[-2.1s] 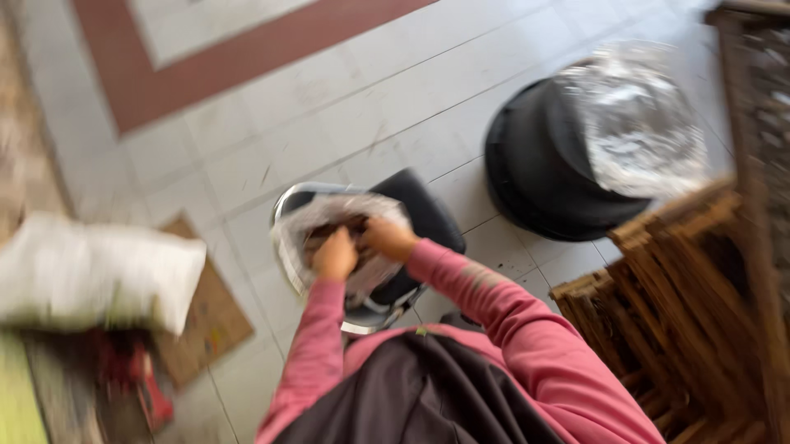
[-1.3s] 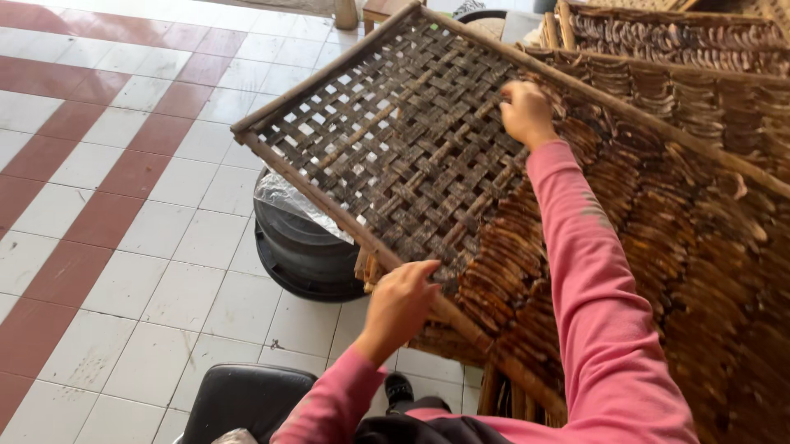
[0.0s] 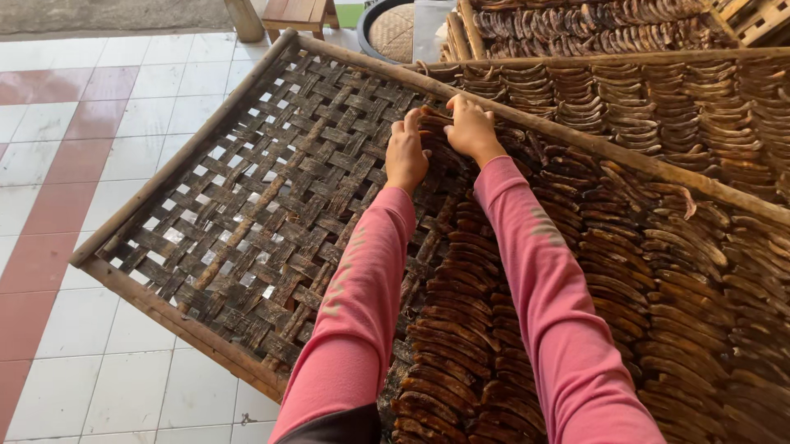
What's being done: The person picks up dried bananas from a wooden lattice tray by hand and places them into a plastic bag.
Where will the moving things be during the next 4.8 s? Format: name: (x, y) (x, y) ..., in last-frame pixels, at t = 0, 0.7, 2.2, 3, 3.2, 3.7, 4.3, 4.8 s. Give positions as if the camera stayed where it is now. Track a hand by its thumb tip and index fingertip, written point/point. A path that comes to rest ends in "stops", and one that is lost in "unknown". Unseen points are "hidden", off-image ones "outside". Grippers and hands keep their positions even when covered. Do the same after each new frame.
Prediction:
bunch of dried bananas: (436, 123) (393, 157) outside outside outside outside outside outside
left hand: (428, 151)/(416, 111) (383, 165)/(353, 141) outside outside outside outside outside outside
right hand: (443, 128)/(451, 106) (389, 177)/(385, 160) outside outside outside outside outside outside

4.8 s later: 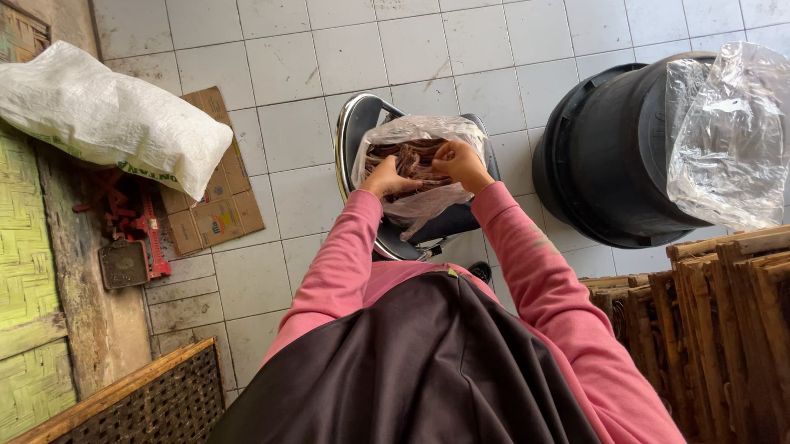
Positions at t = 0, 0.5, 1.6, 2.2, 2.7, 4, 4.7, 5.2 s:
bunch of dried bananas: (410, 168) (418, 170) (421, 176) (421, 182) (415, 170) (419, 178) (424, 176) (416, 175)
left hand: (421, 186)/(403, 162) (414, 190)/(402, 161) (418, 188)/(399, 160) (418, 214)/(397, 170) (416, 178)/(414, 160) (412, 183)/(405, 166) (419, 187)/(403, 162) (416, 181)/(412, 167)
right hand: (434, 163)/(438, 158) (446, 182)/(443, 176) (452, 190)/(448, 185) (451, 199)/(446, 185) (425, 173)/(430, 151) (439, 173)/(440, 170) (451, 189)/(445, 184) (430, 167)/(434, 158)

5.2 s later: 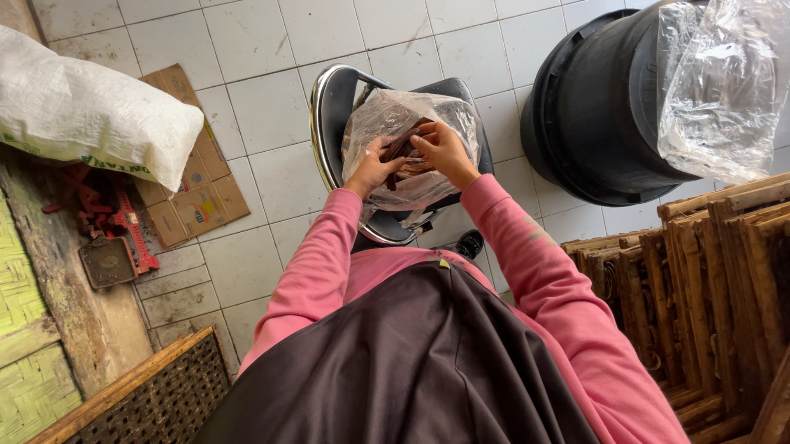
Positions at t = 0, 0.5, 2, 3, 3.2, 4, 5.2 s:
bunch of dried bananas: (401, 152) (399, 144) (405, 167) (403, 170) (403, 173) (406, 172) (393, 151)
left hand: (401, 158)/(396, 142) (409, 162)/(396, 137) (394, 181)/(385, 164) (400, 179)/(394, 166) (398, 178)/(391, 165) (398, 191)/(389, 166) (390, 141)/(390, 135)
right hand: (415, 143)/(419, 132) (410, 141)/(412, 141) (437, 175)/(435, 173) (419, 195)/(417, 176) (421, 193)/(422, 180) (440, 176)/(434, 174) (409, 133)/(406, 128)

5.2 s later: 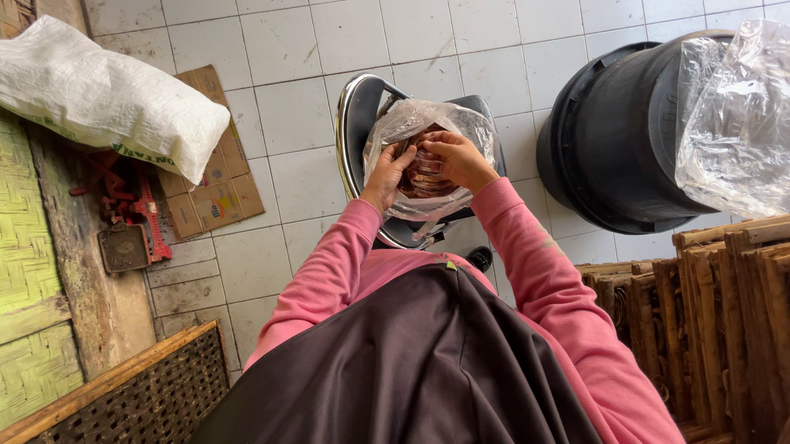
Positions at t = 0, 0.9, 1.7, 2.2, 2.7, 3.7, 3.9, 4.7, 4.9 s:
bunch of dried bananas: (413, 158) (498, 191) (660, 343) outside outside outside outside outside outside
left hand: (412, 148)/(412, 142) (494, 197)/(495, 194) (656, 350)/(654, 344) outside outside outside outside outside outside
right hand: (431, 141)/(428, 136) (539, 205)/(540, 191) (659, 408)/(666, 403) outside outside outside outside outside outside

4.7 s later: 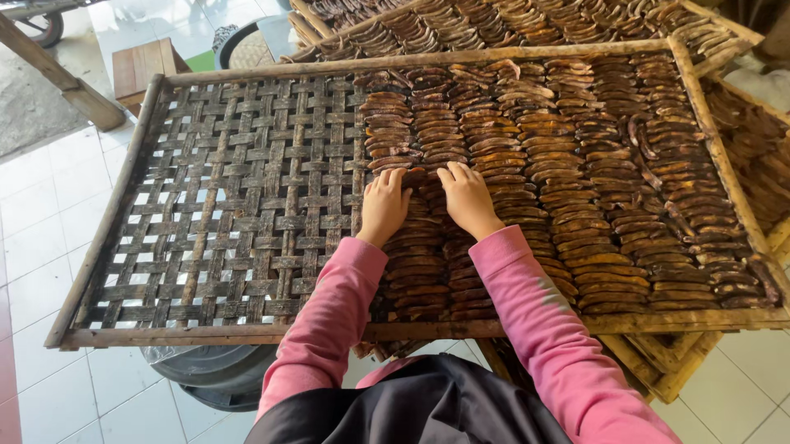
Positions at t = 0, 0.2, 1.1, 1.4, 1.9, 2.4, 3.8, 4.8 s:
bunch of dried bananas: (418, 178) (419, 176) (418, 176) (418, 177) (418, 179) (418, 180) (395, 259) outside
left hand: (409, 188)/(404, 169) (409, 188)/(403, 168) (409, 189)/(403, 171) (410, 190)/(404, 171) (409, 190)/(403, 173) (409, 190)/(403, 173) (406, 256)/(386, 246) outside
right hand: (449, 183)/(440, 168) (446, 183)/(442, 169) (445, 183)/(440, 168) (444, 183)/(441, 170) (444, 185)/(442, 173) (444, 184)/(442, 174) (437, 233)/(441, 231) outside

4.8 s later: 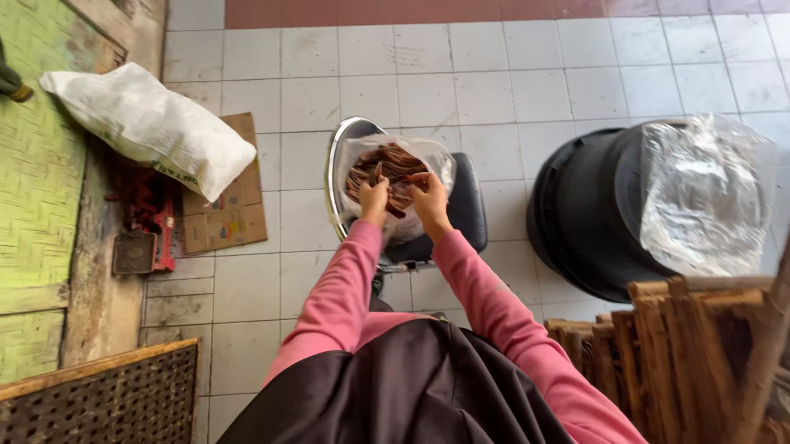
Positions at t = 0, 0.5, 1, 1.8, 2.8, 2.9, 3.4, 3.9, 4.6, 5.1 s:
bunch of dried bananas: (383, 180) (389, 165) (389, 165) (388, 164) (390, 171) (390, 173) (394, 173) (390, 162) (386, 168) hidden
left hand: (387, 174)/(384, 176) (367, 154)/(361, 159) (373, 150)/(367, 152) (384, 155)/(385, 151) (375, 151)/(364, 153) (375, 151)/(362, 153) (379, 157)/(375, 158) (384, 163)/(383, 150) (382, 142)/(380, 145) (468, 215)/(479, 210)
right hand: (410, 187)/(413, 179) (407, 157)/(406, 152) (405, 160)/(406, 155) (400, 152)/(399, 151) (399, 163)/(396, 149) (399, 163)/(393, 150) (403, 162)/(403, 154) (403, 149)/(406, 145) (397, 165)/(396, 151) (502, 237)/(512, 222)

